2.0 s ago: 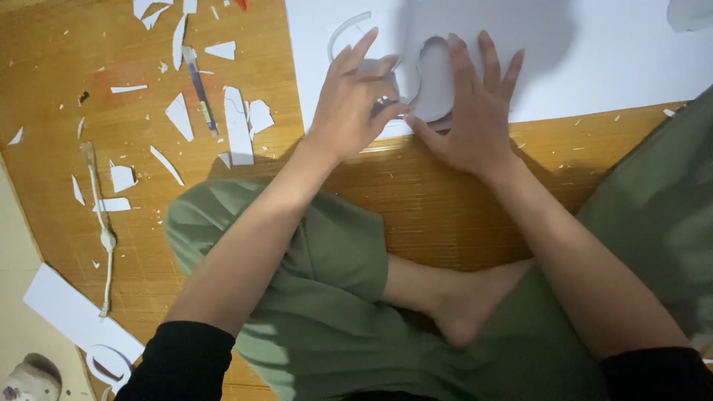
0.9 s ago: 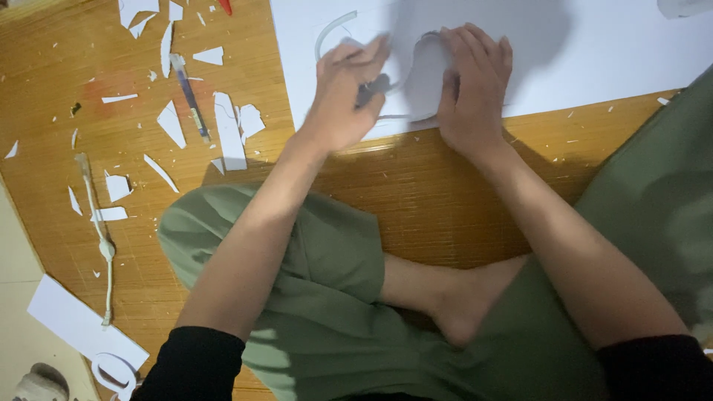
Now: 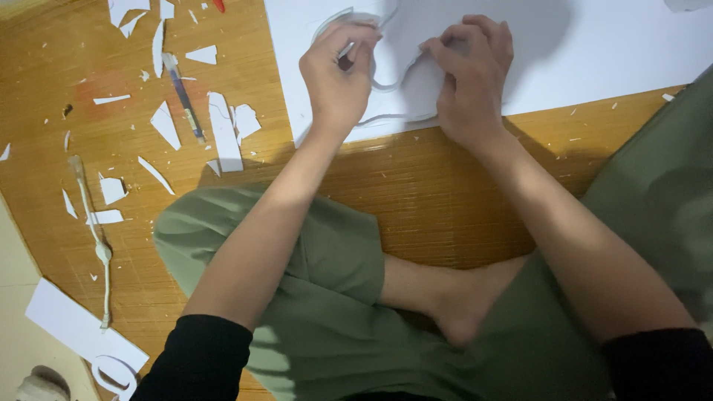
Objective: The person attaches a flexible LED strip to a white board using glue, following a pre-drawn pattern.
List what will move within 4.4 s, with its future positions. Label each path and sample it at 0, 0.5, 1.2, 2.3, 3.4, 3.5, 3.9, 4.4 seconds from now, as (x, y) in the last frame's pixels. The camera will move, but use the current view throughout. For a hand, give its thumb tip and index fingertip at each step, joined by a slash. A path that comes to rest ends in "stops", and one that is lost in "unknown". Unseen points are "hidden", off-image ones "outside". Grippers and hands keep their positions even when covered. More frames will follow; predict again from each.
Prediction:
flexible white LED strip: (392, 86) (402, 96) (407, 101) (375, 104) (380, 99) (381, 100) (389, 87) (392, 83)
left hand: (366, 47)/(381, 39) (379, 78)/(411, 68) (386, 70)/(392, 64) (364, 24)/(358, 2) (400, 95)/(371, 101) (399, 93)/(381, 107) (392, 104)/(391, 106) (390, 105)/(390, 86)
right hand: (455, 70)/(421, 51) (445, 63)/(418, 60) (438, 61)/(437, 42) (406, 114)/(420, 51) (413, 113)/(418, 60) stops

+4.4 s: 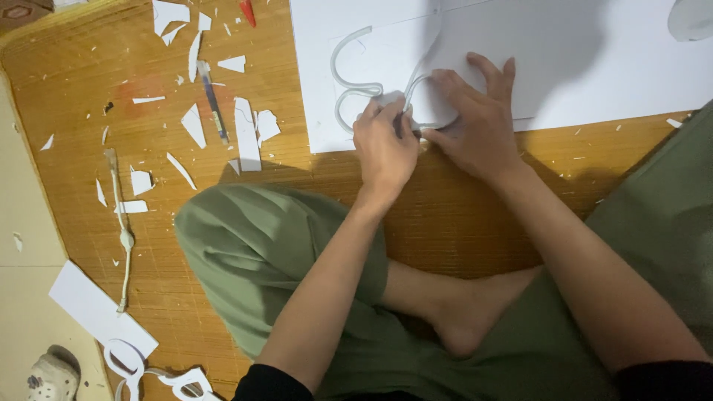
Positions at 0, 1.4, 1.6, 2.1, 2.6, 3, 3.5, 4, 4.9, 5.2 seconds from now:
flexible white LED strip: (407, 100) (398, 90) (400, 89) (398, 89) (398, 88) (396, 89) (399, 86) (413, 82) (415, 84) (411, 91)
translucent glue bottle: (691, 20) (691, 20) (691, 20) (691, 20) (691, 20) (691, 20) (691, 20) (691, 20) (536, 130) (536, 96)
left hand: (404, 121)/(405, 103) (397, 109)/(398, 97) (396, 106)/(399, 99) (398, 111)/(398, 97) (401, 108)/(394, 92) (400, 109)/(399, 95) (400, 109)/(400, 97) (411, 100)/(413, 104) (413, 106)/(411, 107) (414, 104)/(407, 103)
right hand: (427, 129)/(429, 77) (426, 24)/outside (460, 9)/(476, 2) (445, 9)/(474, 12) (440, 17)/(452, 11) (450, 25)/(455, 21) (497, 49)/(498, 29) (626, 55)/(666, 48) (508, 134)/(554, 98) (498, 101)/(542, 72)

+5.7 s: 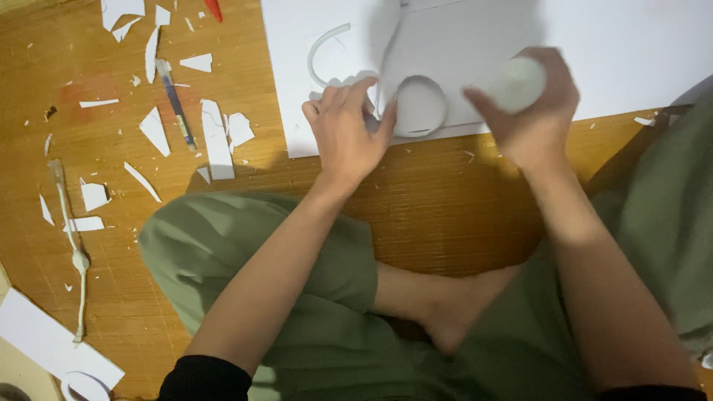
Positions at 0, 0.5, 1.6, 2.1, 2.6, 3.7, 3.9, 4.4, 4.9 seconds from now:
flexible white LED strip: (381, 95) (393, 72) (395, 61) (387, 61) (444, 94) (449, 65) (408, 91) (409, 94) (406, 87)
translucent glue bottle: (518, 85) (638, 42) (631, 50) (631, 50) (631, 50) (628, 51) (557, 76) (524, 89) (459, 119)
left hand: (398, 100)/(376, 78) (390, 95)/(382, 71) (387, 63)/(387, 60) (401, 65)/(383, 57) (430, 139)/(442, 57) (433, 135)/(420, 108) (426, 138)/(426, 122) (428, 134)/(419, 114) (423, 147)/(426, 86)
right hand: (466, 86)/(516, 62) (590, 38)/(669, 17) (438, 134)/(456, 114) (441, 129)/(458, 115) (438, 130)/(455, 113) (571, 66)/(624, 27) (511, 96)/(556, 56) (481, 108)/(522, 67) (422, 138)/(456, 97)

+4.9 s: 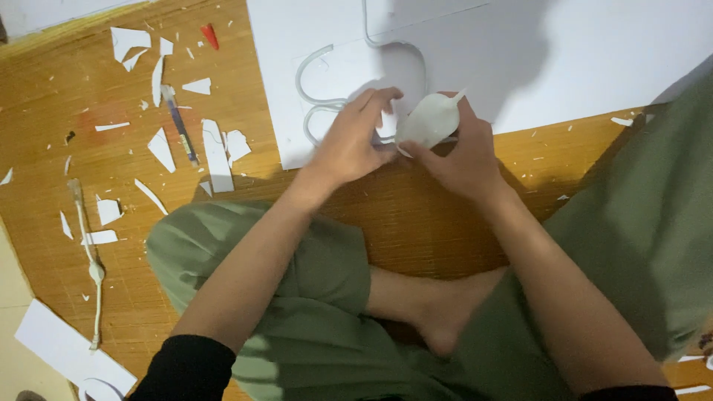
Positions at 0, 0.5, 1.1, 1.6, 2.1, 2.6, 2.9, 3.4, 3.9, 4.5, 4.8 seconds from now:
flexible white LED strip: (384, 95) (394, 90) (402, 125) (394, 136) (387, 141) (389, 141) (391, 141) stops
translucent glue bottle: (430, 121) (420, 119) (316, 73) (323, 103) (323, 108) (337, 115) (336, 122) (322, 113) (336, 107) (349, 99) (332, 121)
left hand: (404, 150)/(402, 92) (434, 141)/(418, 95) (351, 102)/(329, 68) (325, 126)/(326, 76) (318, 125)/(332, 82) (329, 132)/(349, 86) (312, 115)/(350, 97) (294, 105)/(335, 90) (316, 101)/(352, 83) (330, 99)/(363, 70) (305, 122)/(345, 95)
right hand: (400, 142)/(430, 101) (402, 144)/(425, 112) (412, 112)/(428, 88) (419, 96)/(424, 95) (416, 93)/(419, 95) (418, 95)/(420, 97) (417, 94)/(420, 95) stops

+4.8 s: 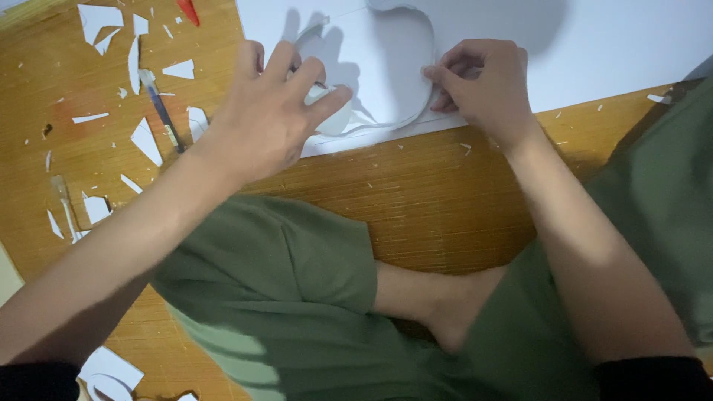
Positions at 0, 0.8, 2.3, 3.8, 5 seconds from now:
flexible white LED strip: (399, 125) (401, 116) (410, 103) (405, 103) (397, 133)
translucent glue bottle: (331, 111) outside outside stops
left hand: (302, 112)/(344, 80) outside (403, 107)/(355, 85) (386, 113)/(293, 83) (301, 141)/(303, 126)
right hand: (427, 71)/(430, 74) (428, 66)/(433, 70) (417, 96)/(443, 98) (432, 74)/(456, 77) (521, 68)/(536, 55)

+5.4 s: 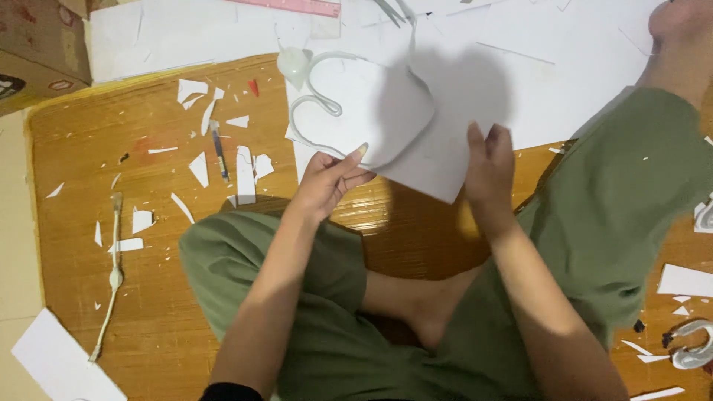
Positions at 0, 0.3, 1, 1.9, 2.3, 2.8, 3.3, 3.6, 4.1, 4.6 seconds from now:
flexible white LED strip: (390, 159) (401, 171) (400, 175) (377, 150) (374, 149) (370, 150) (369, 134) (375, 140) (362, 148) (356, 152)
white rectangular board: (390, 120) (394, 138) (390, 146) (389, 145) (391, 144) (390, 147) (393, 150) stops
left hand: (356, 159)/(359, 149) (356, 167)/(357, 157) (358, 163)/(358, 161) (360, 158)/(354, 164) (361, 160)/(360, 161) (367, 156)/(357, 164) stops
right hand: (474, 122)/(479, 127) (437, 97)/(460, 111) (420, 104)/(428, 80) (387, 132)/(395, 133) (377, 134)/(384, 136) (370, 138)/(378, 144) (376, 134)/(386, 132) (383, 146)/(390, 146) (378, 163)/(376, 161) (371, 160)/(370, 162)

